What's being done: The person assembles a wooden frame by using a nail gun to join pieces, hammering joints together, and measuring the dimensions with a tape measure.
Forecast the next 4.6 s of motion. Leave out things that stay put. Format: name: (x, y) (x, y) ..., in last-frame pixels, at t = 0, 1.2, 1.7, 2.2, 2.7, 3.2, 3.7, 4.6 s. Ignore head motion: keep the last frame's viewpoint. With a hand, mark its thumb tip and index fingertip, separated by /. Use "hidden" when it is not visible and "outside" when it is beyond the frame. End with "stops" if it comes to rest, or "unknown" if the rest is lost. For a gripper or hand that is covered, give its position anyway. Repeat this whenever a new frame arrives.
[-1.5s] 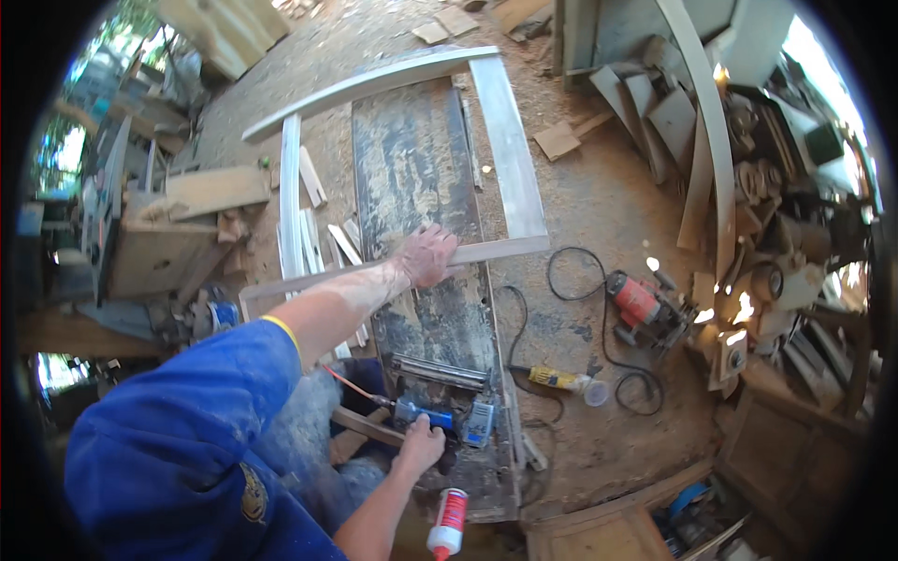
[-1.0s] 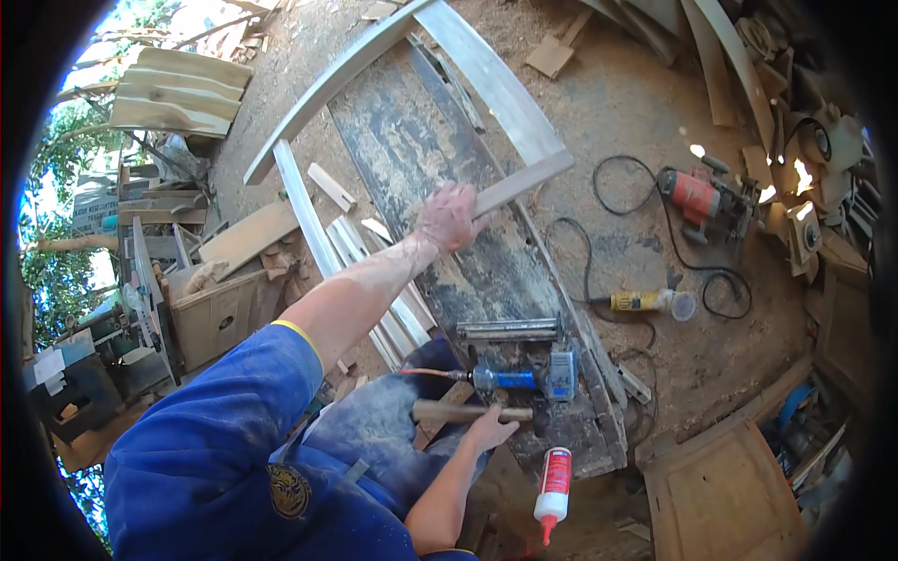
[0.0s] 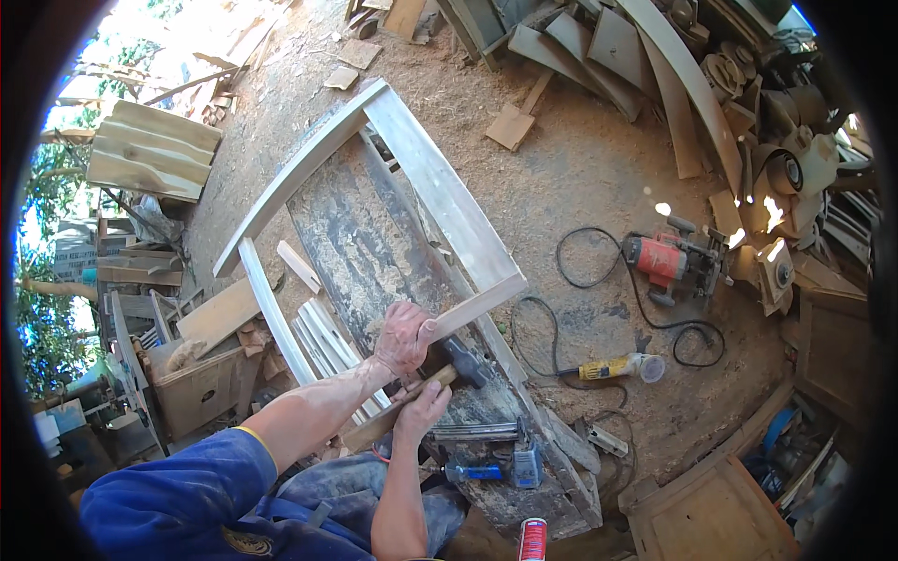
hammer with wooden handle: (418, 393) (600, 298) (585, 288) (472, 110) (461, 101) (595, 283) (584, 307) (415, 391)
pale wooden frame: (365, 245) (366, 257) (363, 251) (361, 252) (358, 255) (360, 256) (368, 266) (362, 258)
left hand: (434, 322)/(433, 324) (454, 345)/(443, 319) (459, 344)/(447, 321) (463, 353)/(448, 333) (461, 350)/(452, 336) (465, 346)/(452, 329) (464, 347)/(450, 325) (456, 328)/(444, 297)
right hand: (439, 383)/(432, 383) (597, 287)/(594, 303) (583, 289)/(591, 300) (457, 84)/(457, 97) (443, 83)/(444, 92) (596, 257)/(594, 256) (583, 296)/(587, 286) (511, 473)/(540, 479)

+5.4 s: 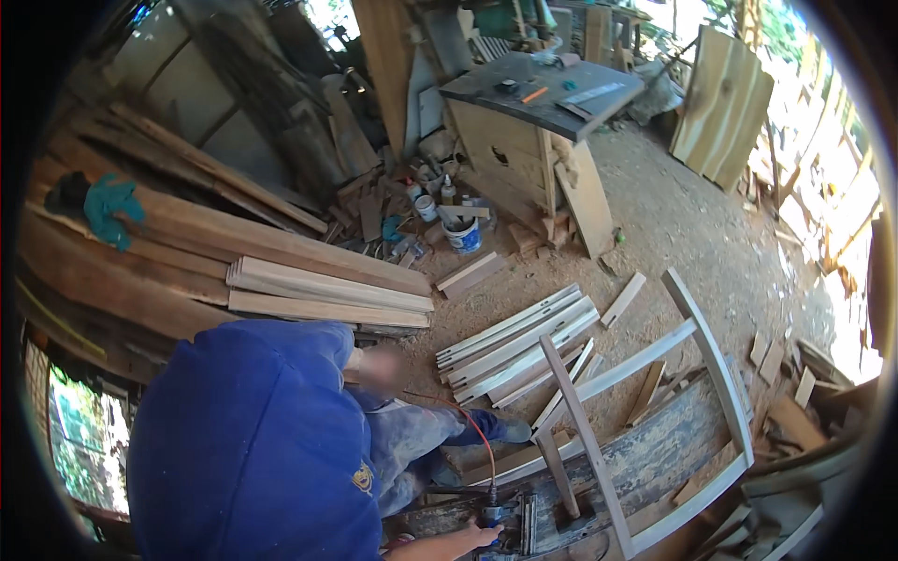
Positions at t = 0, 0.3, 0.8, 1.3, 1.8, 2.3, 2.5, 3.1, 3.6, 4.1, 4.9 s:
blue and gray pneumatic nail gun: (505, 522) (508, 532) (498, 537) (485, 537) stops
black and blue tape measure: (508, 86) (508, 86) (509, 84) (509, 83) (520, 85) (523, 133) (511, 220) (500, 340) (514, 352) (559, 383) (531, 372)
left hand: (391, 379)/(391, 371) (372, 378)/(369, 371) (366, 287)/(368, 282) (515, 98)/(514, 87) (532, 109)/(534, 95) (540, 143)/(547, 145) (531, 223)/(539, 227) (498, 357)/(497, 351) (511, 365)/(504, 366) (565, 387)/(558, 388) (546, 370)/(535, 373)
right hand: (507, 527)/(498, 518) (514, 527)/(504, 521) (498, 531)/(490, 533) (394, 486)/(396, 498) (418, 445)/(422, 460) (480, 224)/(507, 241) (500, 231)/(519, 244) (574, 465)/(571, 465) (680, 494)/(675, 493) (652, 433)/(643, 432) (644, 439)/(635, 439)

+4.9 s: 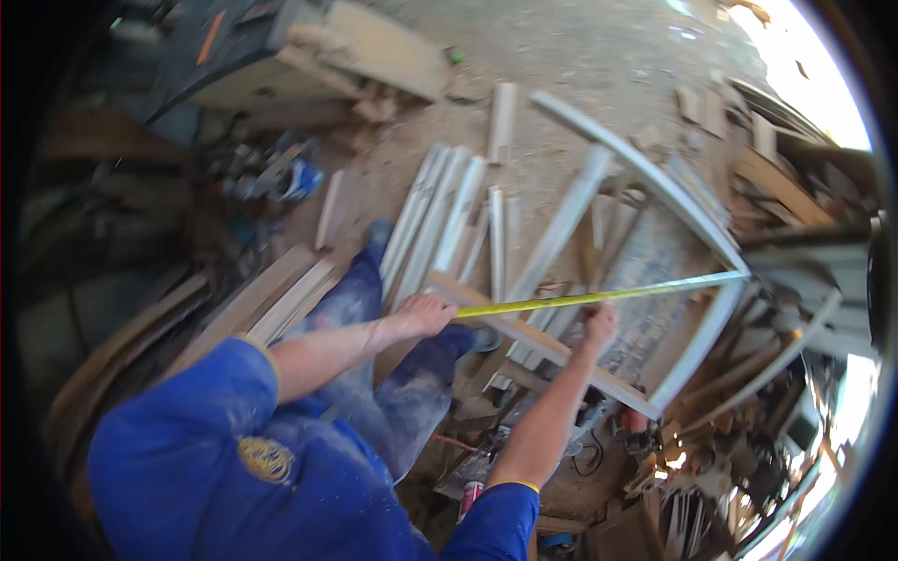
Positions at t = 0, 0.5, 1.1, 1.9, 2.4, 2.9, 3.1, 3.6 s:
blue and gray pneumatic nail gun: (522, 451) (522, 451) (522, 451) (522, 451) (522, 451) (508, 449) (508, 453) (559, 482)
black and blue tape measure: (442, 314) (418, 292) (422, 292) (422, 296) (473, 328) (612, 303) (633, 318) (631, 319)
pale wooden frame: (617, 266) (606, 285) (621, 285) (629, 289) (629, 289) (629, 289) (629, 289) (618, 277)
left hand: (454, 310)/(447, 313) (428, 290)/(419, 295) (433, 289)/(422, 293) (438, 301)/(425, 308) (485, 339)/(479, 331) (615, 327)/(631, 298) (631, 355)/(654, 329) (577, 374)/(604, 367)
right hand: (605, 301)/(595, 304) (553, 329)/(557, 334) (543, 328)/(550, 332) (548, 333)/(560, 332) (511, 399)/(519, 393) (512, 457)/(513, 461) (513, 458)/(514, 459) (561, 486)/(560, 485)

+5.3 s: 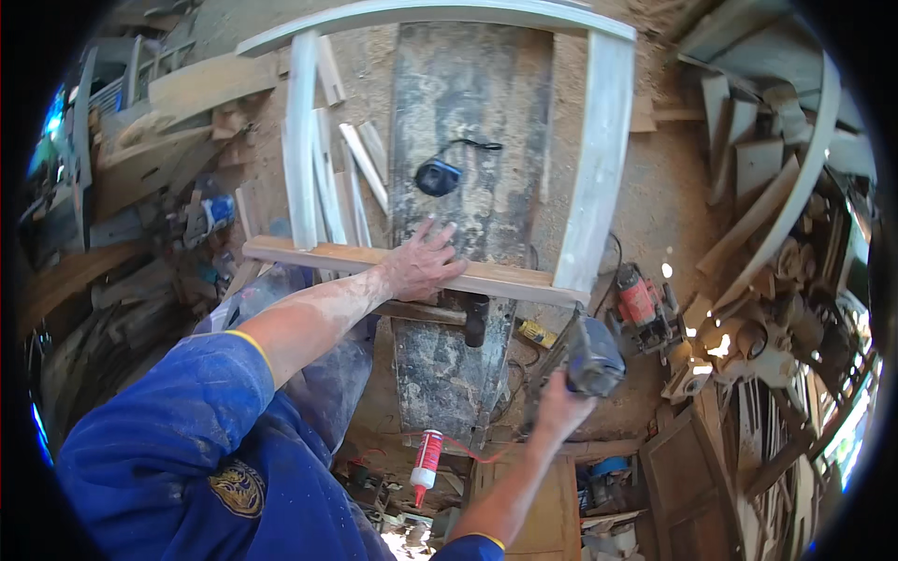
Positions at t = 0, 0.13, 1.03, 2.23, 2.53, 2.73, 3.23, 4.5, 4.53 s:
blue and gray pneumatic nail gun: (578, 365) (548, 380) (455, 373) stops
pale wooden frame: (449, 144) (445, 142) (440, 126) (447, 126) (446, 124) (446, 124) (444, 133) stops
right hand: (559, 374)/(572, 367) (515, 386)/(551, 389) (579, 291)/(588, 287) (581, 293)/(586, 290) (583, 289)/(585, 286) (584, 291)/(586, 287) (582, 294)/(584, 293) (624, 53)/(637, 53) (623, 49)/(633, 50)

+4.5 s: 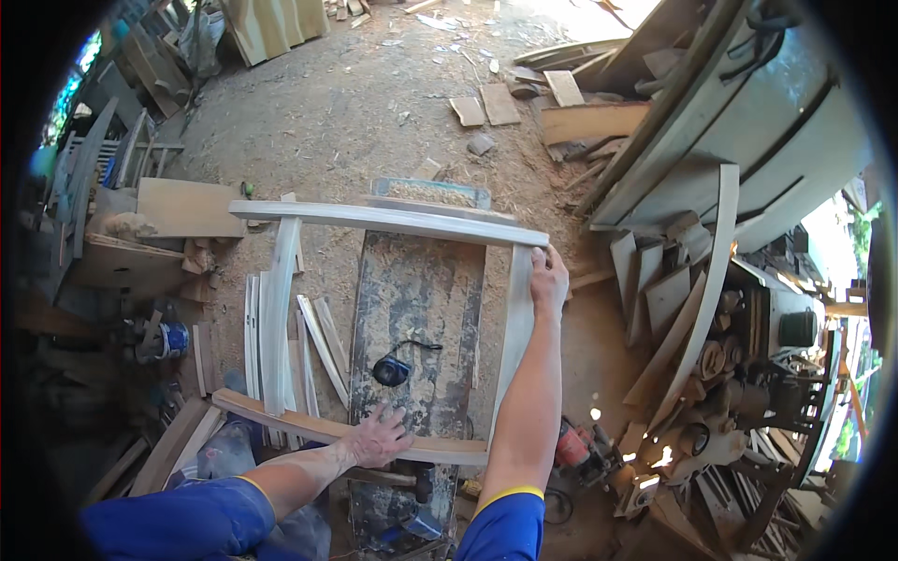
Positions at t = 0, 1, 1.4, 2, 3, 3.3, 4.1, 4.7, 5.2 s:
blue and gray pneumatic nail gun: (407, 526) (407, 526) (407, 526) (407, 526) (417, 540) (462, 553) (516, 500) (520, 498) (508, 499)
right hand: (539, 251)/(548, 247) (551, 243)/(552, 254) (551, 245)/(554, 261) (502, 460)/(524, 460) (452, 511)/(473, 515) (458, 551)/(463, 551) (517, 507)/(521, 501) (517, 508)/(521, 501) (505, 509)/(511, 501)

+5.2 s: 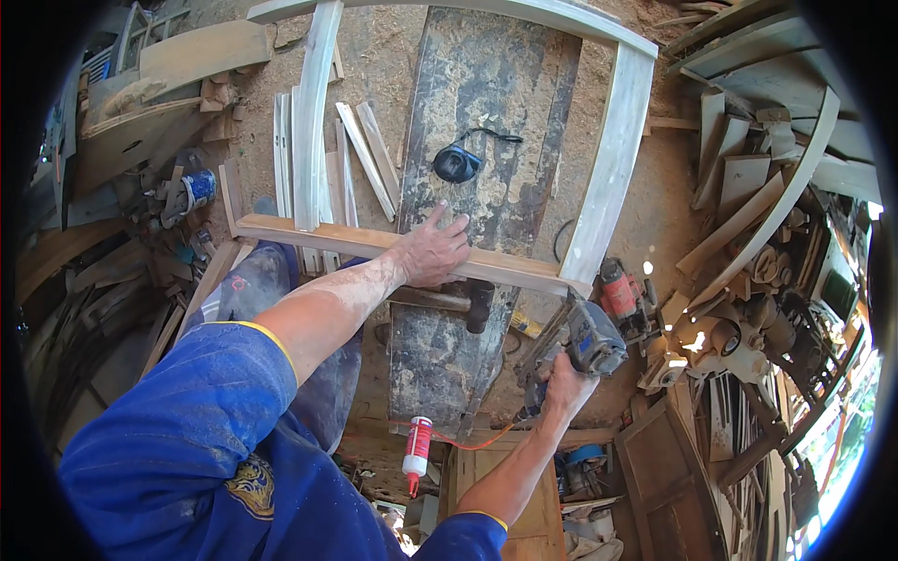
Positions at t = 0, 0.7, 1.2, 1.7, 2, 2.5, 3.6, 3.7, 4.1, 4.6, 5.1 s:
blue and gray pneumatic nail gun: (578, 344) (578, 345) (575, 344) (575, 407) (500, 432) (422, 500) (285, 551) (259, 555) (211, 533) (222, 478) (151, 409)
left hand: (457, 278)/(457, 251) (458, 275)/(457, 251) (458, 270)/(458, 250) (453, 272)/(461, 247) (460, 276)/(467, 243) (449, 460)/(457, 434) (346, 494)/(338, 474) (321, 498)/(318, 478) (267, 469)/(273, 455) (299, 405)/(306, 399) (245, 309)/(272, 331)
right hand: (566, 355)/(573, 345) (569, 353)/(577, 344) (566, 356)/(571, 345) (580, 414)/(587, 392) (493, 426)/(512, 411) (417, 481)/(411, 478) (269, 466)/(293, 483) (265, 463)/(286, 472) (278, 512)/(298, 502) (298, 467)/(317, 440) (243, 420)/(265, 400)

